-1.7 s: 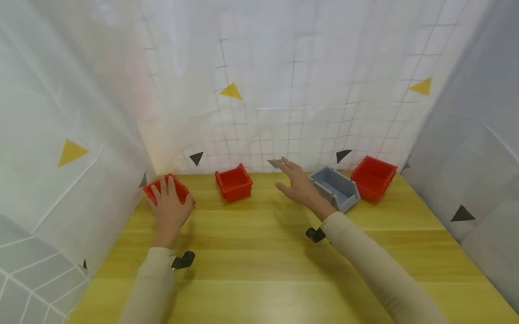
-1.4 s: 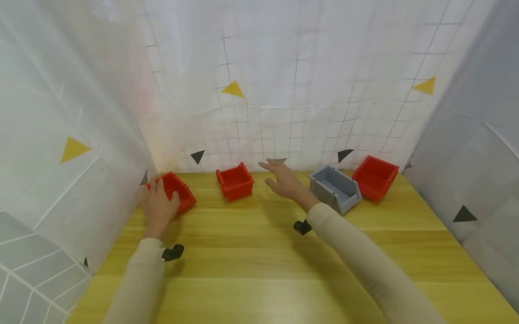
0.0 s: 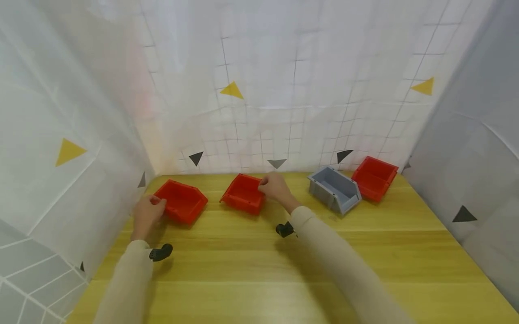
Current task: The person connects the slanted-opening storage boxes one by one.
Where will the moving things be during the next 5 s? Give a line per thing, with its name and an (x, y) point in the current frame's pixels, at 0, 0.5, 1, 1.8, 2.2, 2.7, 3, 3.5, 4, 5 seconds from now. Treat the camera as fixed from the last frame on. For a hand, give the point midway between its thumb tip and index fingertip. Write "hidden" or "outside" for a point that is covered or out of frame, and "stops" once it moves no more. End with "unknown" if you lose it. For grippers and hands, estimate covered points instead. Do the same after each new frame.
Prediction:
red slanted-opening storage box: (181, 202) (197, 207) (196, 208) (212, 218) (215, 219) (226, 224) (238, 235) (243, 237) (250, 242) (256, 253)
red slanted-opening storage box: (244, 194) (266, 197) (282, 215) (288, 222) (287, 223) (294, 229) (301, 234) stops
left hand: (167, 202) (184, 210) (179, 201) (193, 210) (197, 217) (210, 209) (227, 212) (230, 221) (238, 223) (246, 226)
right hand: (265, 188) (287, 187) (298, 197) (310, 198) (317, 208) (316, 207) (317, 209) (324, 213) (321, 211) (310, 205)

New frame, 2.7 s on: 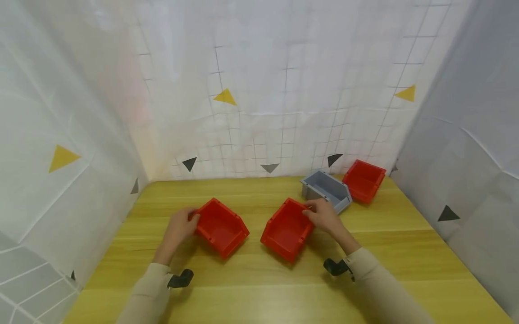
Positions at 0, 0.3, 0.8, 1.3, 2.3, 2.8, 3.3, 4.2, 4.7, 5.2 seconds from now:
red slanted-opening storage box: (221, 228) (233, 238) (237, 240) (244, 244) (251, 254) stops
red slanted-opening storage box: (288, 230) (295, 235) (295, 235) (297, 237) (296, 237) (296, 237) (296, 239) (294, 243) (295, 246) (295, 248)
left hand: (205, 213) (222, 216) (225, 224) (232, 226) (241, 228) (243, 228) (243, 227) (243, 231) (242, 232) (244, 228)
right hand: (308, 209) (309, 211) (316, 214) (313, 213) (303, 206) (301, 205) (300, 208) (297, 214) (283, 215) (273, 223)

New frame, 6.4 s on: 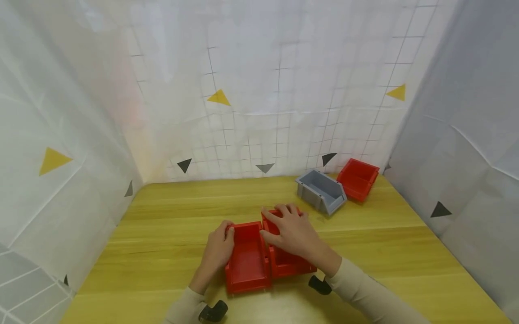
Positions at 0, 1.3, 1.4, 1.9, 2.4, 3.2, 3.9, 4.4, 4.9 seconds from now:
red slanted-opening storage box: (289, 247) (288, 247) (289, 247) (288, 248) (295, 237) stops
right hand: (266, 222) (267, 222) (266, 222) (266, 223) (253, 216) (250, 221) stops

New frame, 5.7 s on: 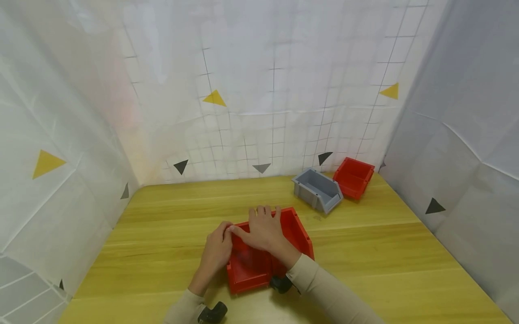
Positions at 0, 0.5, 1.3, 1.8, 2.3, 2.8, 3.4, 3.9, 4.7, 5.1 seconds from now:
red slanted-opening storage box: (248, 258) (248, 258) (247, 259) (247, 258) (247, 258) (247, 258) (247, 258) (247, 257) (246, 257) (236, 255)
red slanted-opening storage box: (292, 238) (292, 239) (291, 240) (291, 240) (291, 240) (291, 241) (291, 241) (291, 243) (289, 243) (275, 245)
left hand: (238, 227) (238, 228) (238, 228) (238, 227) (238, 227) (238, 228) (238, 227) (237, 227) (237, 227) (228, 226)
right hand: (247, 221) (247, 221) (247, 221) (247, 221) (248, 221) (248, 221) (248, 221) (247, 222) (248, 221) (278, 191)

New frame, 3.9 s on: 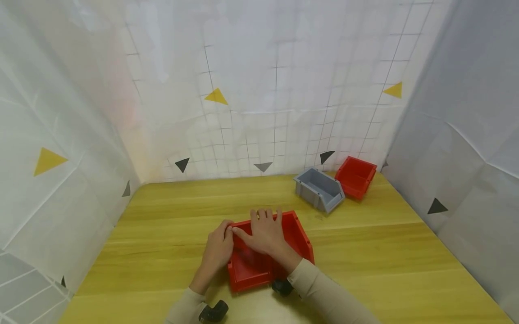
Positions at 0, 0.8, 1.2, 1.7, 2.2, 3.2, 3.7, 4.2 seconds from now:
red slanted-opening storage box: (248, 257) (247, 256) (237, 254) (233, 254) (231, 253) stops
red slanted-opening storage box: (292, 242) (290, 242) (277, 245) (272, 247) (272, 244) stops
gray slanted-opening storage box: (319, 189) (319, 189) (319, 189) (317, 191) (317, 197) (308, 219) (307, 223) (307, 228)
left hand: (239, 226) (238, 226) (229, 225) (226, 225) stops
right hand: (249, 221) (250, 220) (280, 191) (316, 181) (318, 187) (310, 203) (308, 208) (308, 212)

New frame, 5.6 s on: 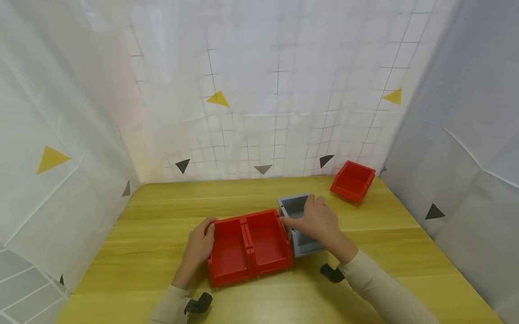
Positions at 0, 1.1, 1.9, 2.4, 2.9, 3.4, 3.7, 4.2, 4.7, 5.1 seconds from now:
right hand: (302, 210) (266, 201) (266, 202) (265, 209) stops

